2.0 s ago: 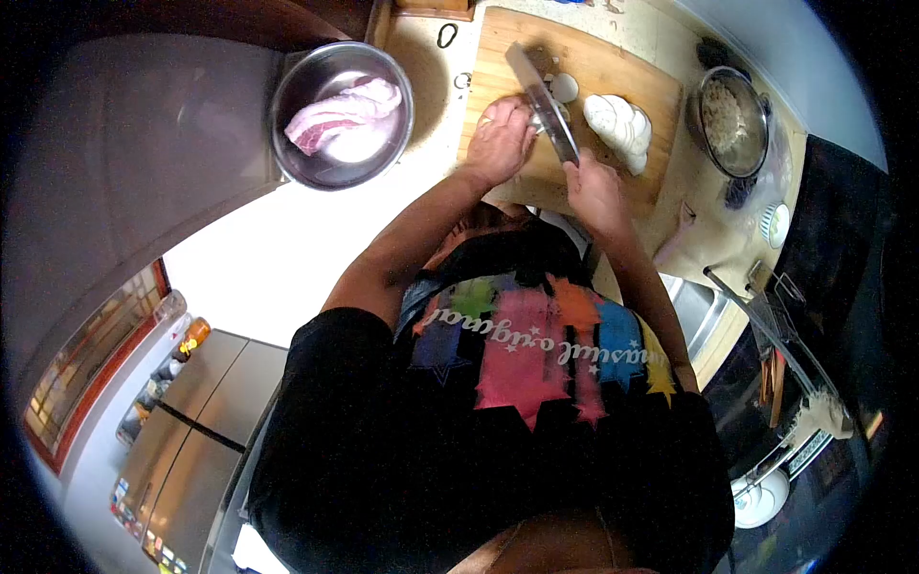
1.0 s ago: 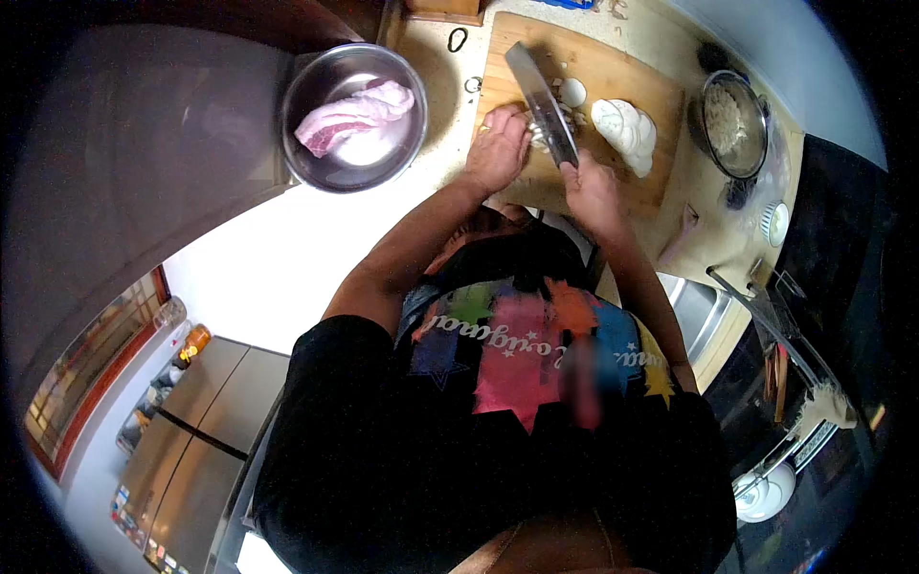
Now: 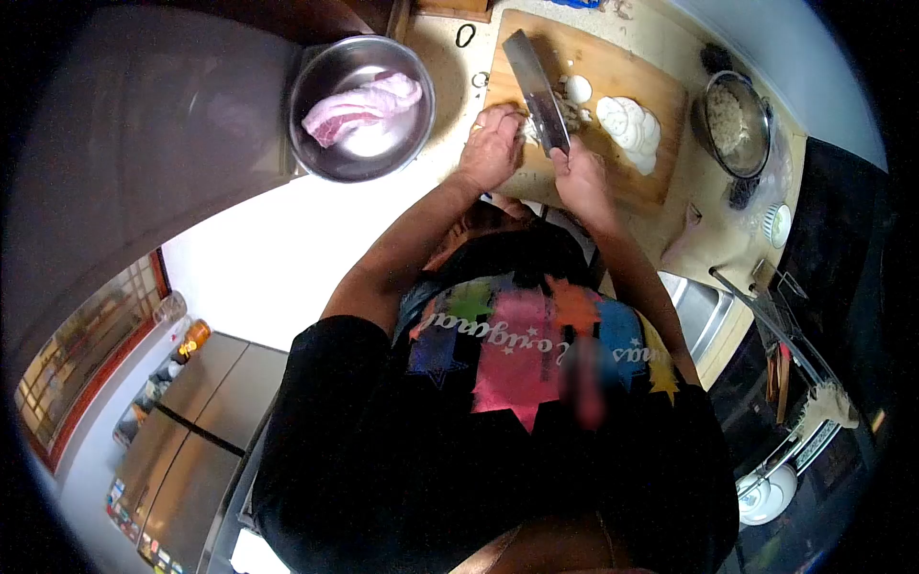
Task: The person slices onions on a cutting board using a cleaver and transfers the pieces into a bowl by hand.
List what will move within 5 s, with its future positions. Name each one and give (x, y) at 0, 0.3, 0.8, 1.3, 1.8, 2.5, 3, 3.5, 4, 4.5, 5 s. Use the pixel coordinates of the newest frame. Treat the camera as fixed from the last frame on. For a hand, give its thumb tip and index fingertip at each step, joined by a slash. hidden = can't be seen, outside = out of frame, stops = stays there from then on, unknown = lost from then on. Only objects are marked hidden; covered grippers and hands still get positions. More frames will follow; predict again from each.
steel cleaver: (541, 102) (533, 109) (532, 116) (611, 130) (585, 166) (622, 169) (607, 169) (609, 168) (601, 168) (594, 163) (732, 176)
batch of diced onion pieces: (549, 121) (560, 112) (559, 112) (571, 113) (584, 129) (572, 121) (568, 117) (571, 115) (571, 113) (587, 102) (759, 125)
left hand: (520, 138)/(521, 119) (520, 144)/(524, 126) (521, 147)/(522, 141) (567, 124)/(565, 92) (599, 145)/(601, 122) (571, 127)/(570, 97) (577, 138)/(565, 99) (582, 129)/(570, 96) (585, 127)/(573, 94) (605, 121)/(594, 88) (768, 151)/(770, 126)
right hand: (552, 153)/(562, 152) (542, 152)/(551, 149) (542, 159)/(549, 156) (614, 177)/(621, 175) (614, 198)/(615, 185) (632, 224)/(638, 215) (617, 214)/(622, 212) (611, 208)/(610, 219) (602, 202)/(601, 216) (589, 191)/(588, 203) (722, 192)/(717, 201)

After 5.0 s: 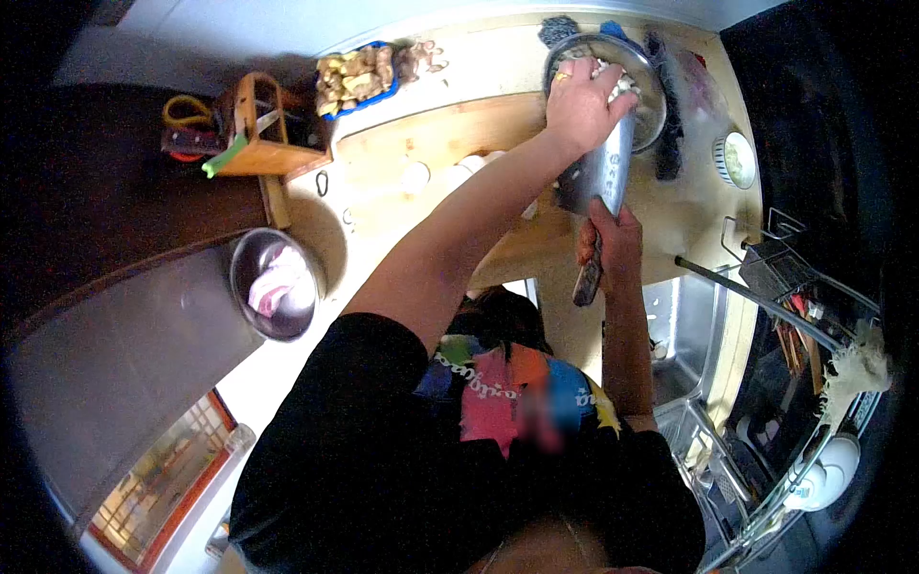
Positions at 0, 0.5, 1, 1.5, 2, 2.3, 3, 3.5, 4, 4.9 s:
steel cleaver: (599, 172) (643, 181) (542, 188) (543, 193) (571, 211) (565, 208) (461, 211) (453, 223) (462, 219) (419, 223)
batch of diced onion pieces: (609, 82) (622, 98) hidden hidden hidden hidden hidden hidden hidden hidden
single round onion slice: (415, 177) (415, 177) (417, 176) (472, 170) hidden hidden hidden hidden hidden hidden
small stack of onion slices: (468, 169) (468, 169) (468, 169) (478, 181) (486, 187) (490, 185) (415, 223) (415, 228) (423, 227) (416, 232)
left hand: (635, 104)/(621, 72) (614, 84)/(613, 65) (408, 178)/(402, 162) (459, 187)/(474, 161) (469, 205)/(481, 180) (478, 206)/(486, 176) (411, 241)/(395, 204) (418, 245)/(399, 216) (412, 225)/(419, 213) (420, 247)/(418, 229)
right hand: (592, 200)/(594, 213) (638, 217)/(634, 233) (551, 236)/(554, 242) (549, 242)/(549, 247) (575, 256)/(575, 267) (568, 255)/(571, 268) (487, 250)/(501, 249) (481, 259)/(492, 250) (493, 257)/(501, 247) (451, 254)/(465, 246)

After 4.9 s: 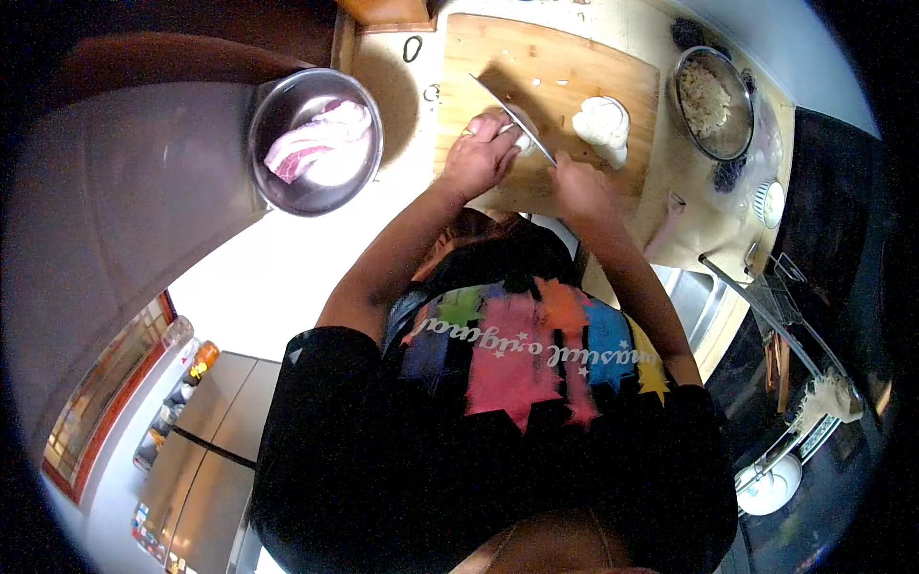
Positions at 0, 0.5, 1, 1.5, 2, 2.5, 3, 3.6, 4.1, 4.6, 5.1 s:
steel cleaver: (523, 128) (517, 126) (515, 127) (515, 130) (507, 120) (507, 119) (502, 125) (528, 178) (533, 204) (582, 141) (574, 141)
small stack of onion slices: (514, 136) (517, 136) (519, 136) (519, 134) (522, 128) (525, 124) (525, 121) (537, 123) (529, 129) (548, 120) (540, 120)
left hand: (515, 153)/(520, 133) (516, 150)/(513, 133) (513, 151)/(512, 132) (512, 149)/(507, 134) (505, 152)/(504, 138) (502, 152)/(506, 144) (491, 158)/(498, 150) (528, 152)/(540, 138) (513, 150)/(553, 119) (560, 143)/(536, 96) (550, 142)/(529, 92)
right hand: (550, 171)/(562, 169) (550, 173)/(557, 164) (547, 175)/(556, 169) (540, 175)/(555, 170) (534, 167)/(548, 163) (533, 168)/(545, 164) (529, 175)/(542, 167) (558, 198)/(569, 189) (594, 231)/(598, 215) (595, 205)/(606, 188) (590, 186)/(597, 185)

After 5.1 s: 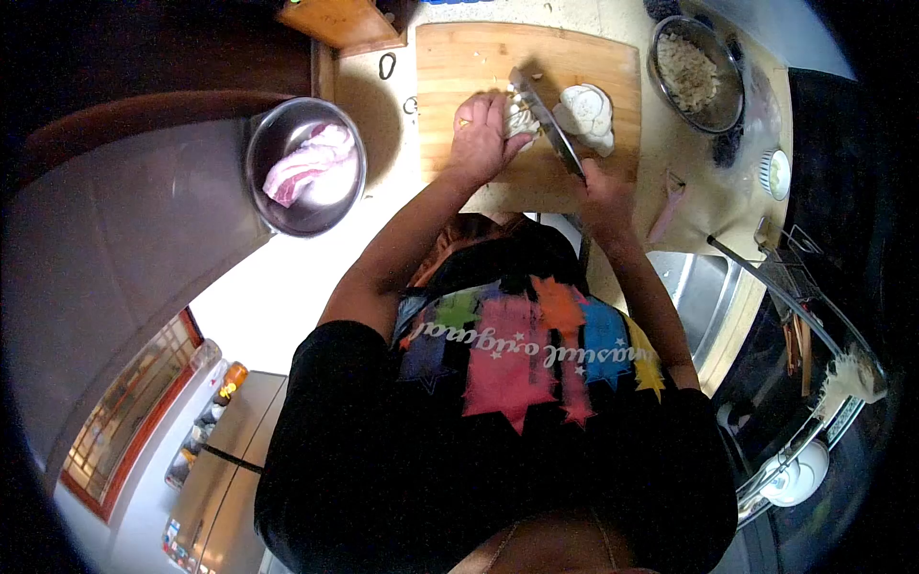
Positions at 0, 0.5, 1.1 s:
steel cleaver: (554, 133) (519, 113) (513, 107)
left hand: (530, 139)/(501, 91) (525, 139)/(508, 108) (518, 130)/(506, 109)
right hand: (576, 177)/(584, 176) (548, 164)/(558, 157) (535, 157)/(546, 153)

